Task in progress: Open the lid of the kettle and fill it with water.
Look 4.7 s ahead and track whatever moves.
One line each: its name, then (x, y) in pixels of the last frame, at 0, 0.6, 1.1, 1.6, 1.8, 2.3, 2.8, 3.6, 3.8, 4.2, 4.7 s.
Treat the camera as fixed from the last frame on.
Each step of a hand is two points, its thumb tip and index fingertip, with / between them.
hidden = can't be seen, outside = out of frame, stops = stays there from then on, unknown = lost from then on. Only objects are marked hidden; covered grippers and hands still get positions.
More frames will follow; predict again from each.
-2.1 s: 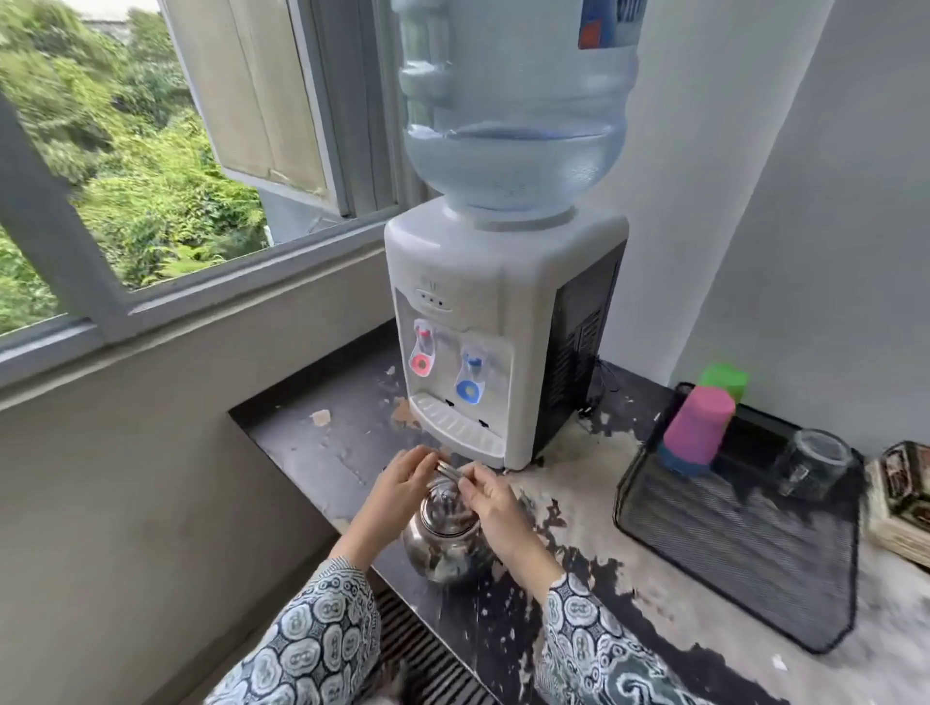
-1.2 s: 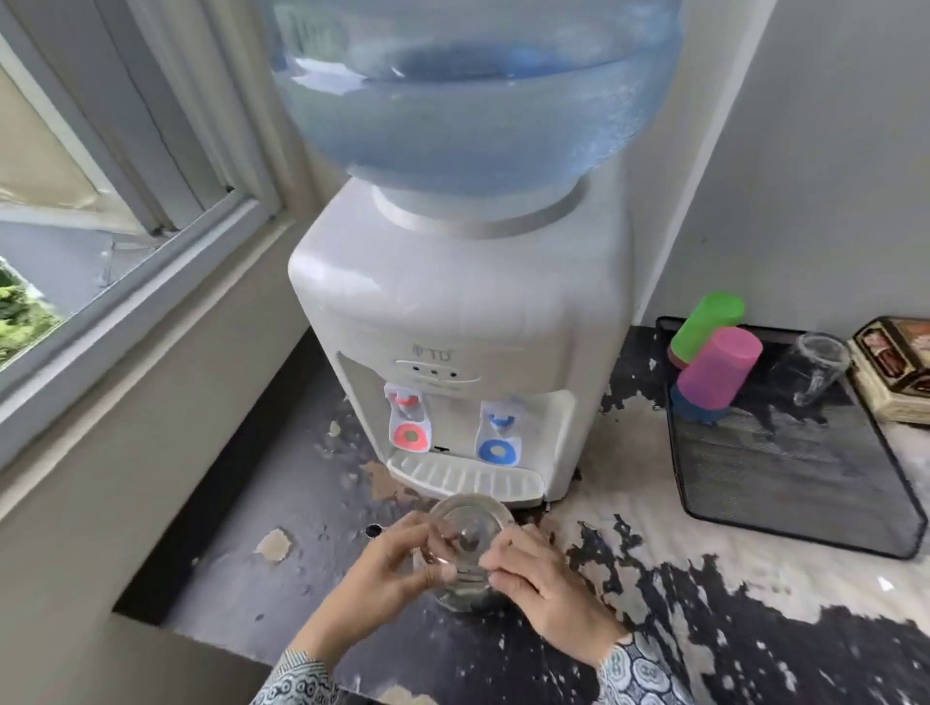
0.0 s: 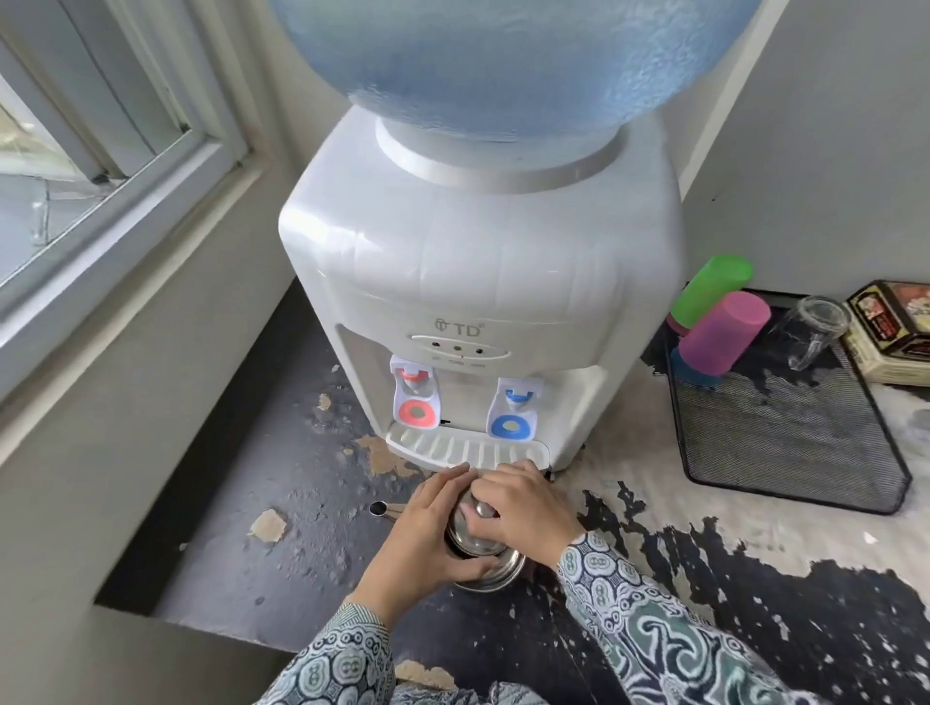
stainless steel kettle: (482, 549) (482, 550) (481, 547) (481, 538) (485, 540) (473, 541) (414, 485) (397, 460) stops
round steel kettle lid: (482, 516) (482, 511) (491, 489) (566, 535) (564, 548) (571, 552) stops
left hand: (502, 559)/(479, 468) (497, 553)/(480, 470) (501, 556)/(479, 470) (496, 570)/(477, 478) (494, 569)/(479, 481) (494, 589)/(473, 479) (400, 535)/(377, 439) (389, 502)/(388, 410) (387, 499)/(389, 409) (383, 499)/(386, 407) (381, 495)/(385, 405)
right hand: (466, 502)/(490, 513) (463, 496)/(489, 508) (488, 455)/(510, 493) (568, 535)/(583, 531) (558, 551)/(571, 530) (505, 512)/(514, 482) (456, 432)/(458, 436) (419, 430)/(429, 448) (419, 433)/(420, 458) (428, 411)/(410, 431) (418, 458)/(437, 426)

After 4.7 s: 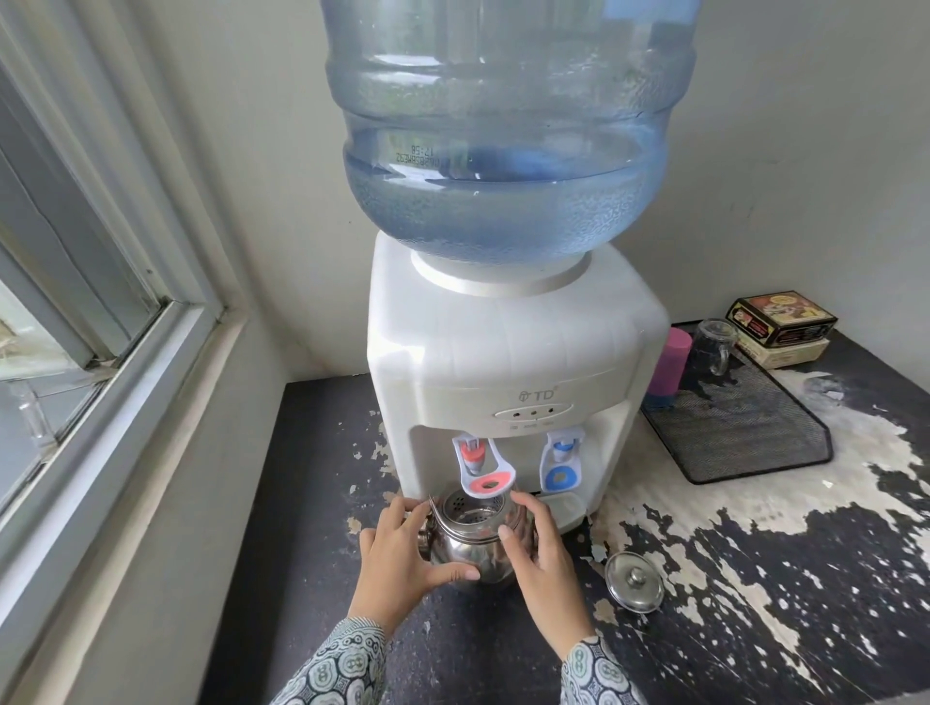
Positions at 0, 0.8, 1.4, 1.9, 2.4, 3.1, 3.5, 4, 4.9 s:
red and white dispenser tap lever: (490, 481) (490, 481) (490, 481) (490, 481) (490, 481) (490, 481) (490, 481) (490, 481) (488, 505)
right hand: (500, 529)/(506, 494) (505, 537)/(514, 490) (503, 544)/(515, 490) (502, 544)/(514, 491) (502, 540)/(513, 487) (502, 541)/(514, 485) (502, 540)/(512, 485) (521, 507)/(510, 489) (498, 491)/(515, 517)

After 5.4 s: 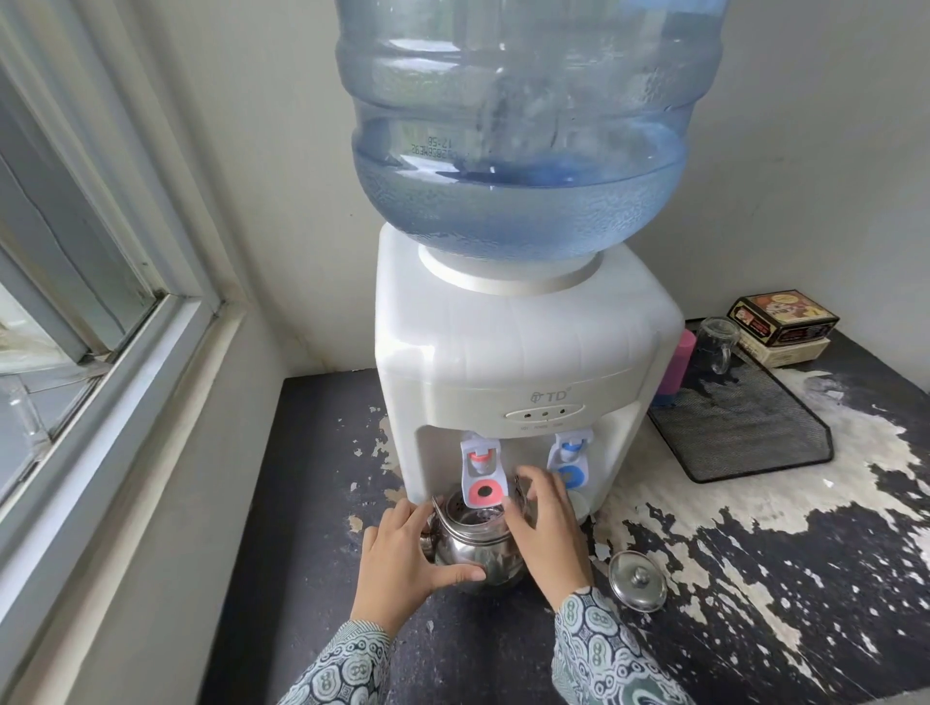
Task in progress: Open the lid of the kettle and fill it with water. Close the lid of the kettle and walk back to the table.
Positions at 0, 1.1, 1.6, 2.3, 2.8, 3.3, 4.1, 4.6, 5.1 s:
stainless steel kettle: (478, 542) (541, 610) (538, 612) (532, 618) (535, 615) (541, 610) (548, 622) (781, 685) outside
round steel kettle lid: (638, 580) (638, 580) (626, 561) (536, 594) (540, 592) (543, 596) (555, 604) (790, 665) outside
left hand: (488, 576)/(440, 497) (552, 682)/(503, 587) (548, 686)/(496, 576) (550, 681)/(500, 558) (539, 674)/(509, 570) (541, 671)/(509, 567) (553, 601)/(537, 574) (813, 643)/(787, 638) outside
right hand: (502, 498)/(510, 474) (603, 605)/(601, 586) (626, 563)/(640, 560) (531, 602)/(536, 573) (531, 591)/(537, 576) (560, 672)/(548, 568) (557, 575)/(566, 579) (793, 637)/(803, 654) outside

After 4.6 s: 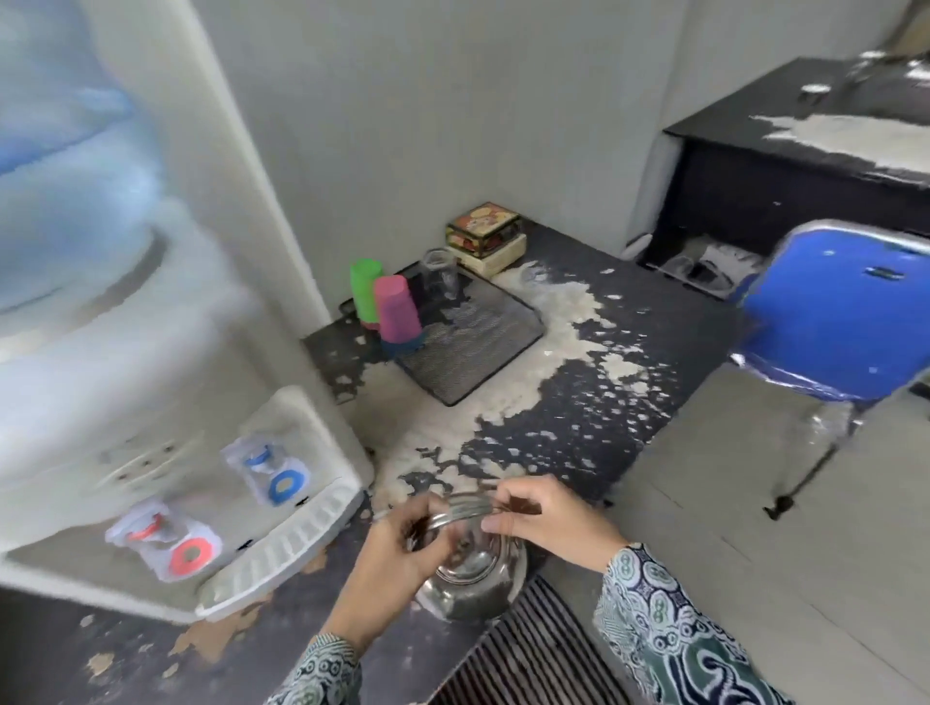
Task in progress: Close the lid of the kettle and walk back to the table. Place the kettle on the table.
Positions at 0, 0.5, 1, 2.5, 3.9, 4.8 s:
stainless steel kettle: (471, 570) outside outside outside outside (929, 94)
round steel kettle lid: (469, 551) outside outside outside outside outside
left hand: (474, 524)/(465, 529) outside outside outside outside outside/(924, 96)
right hand: (477, 521)/(493, 528) outside outside outside outside outside/(922, 92)

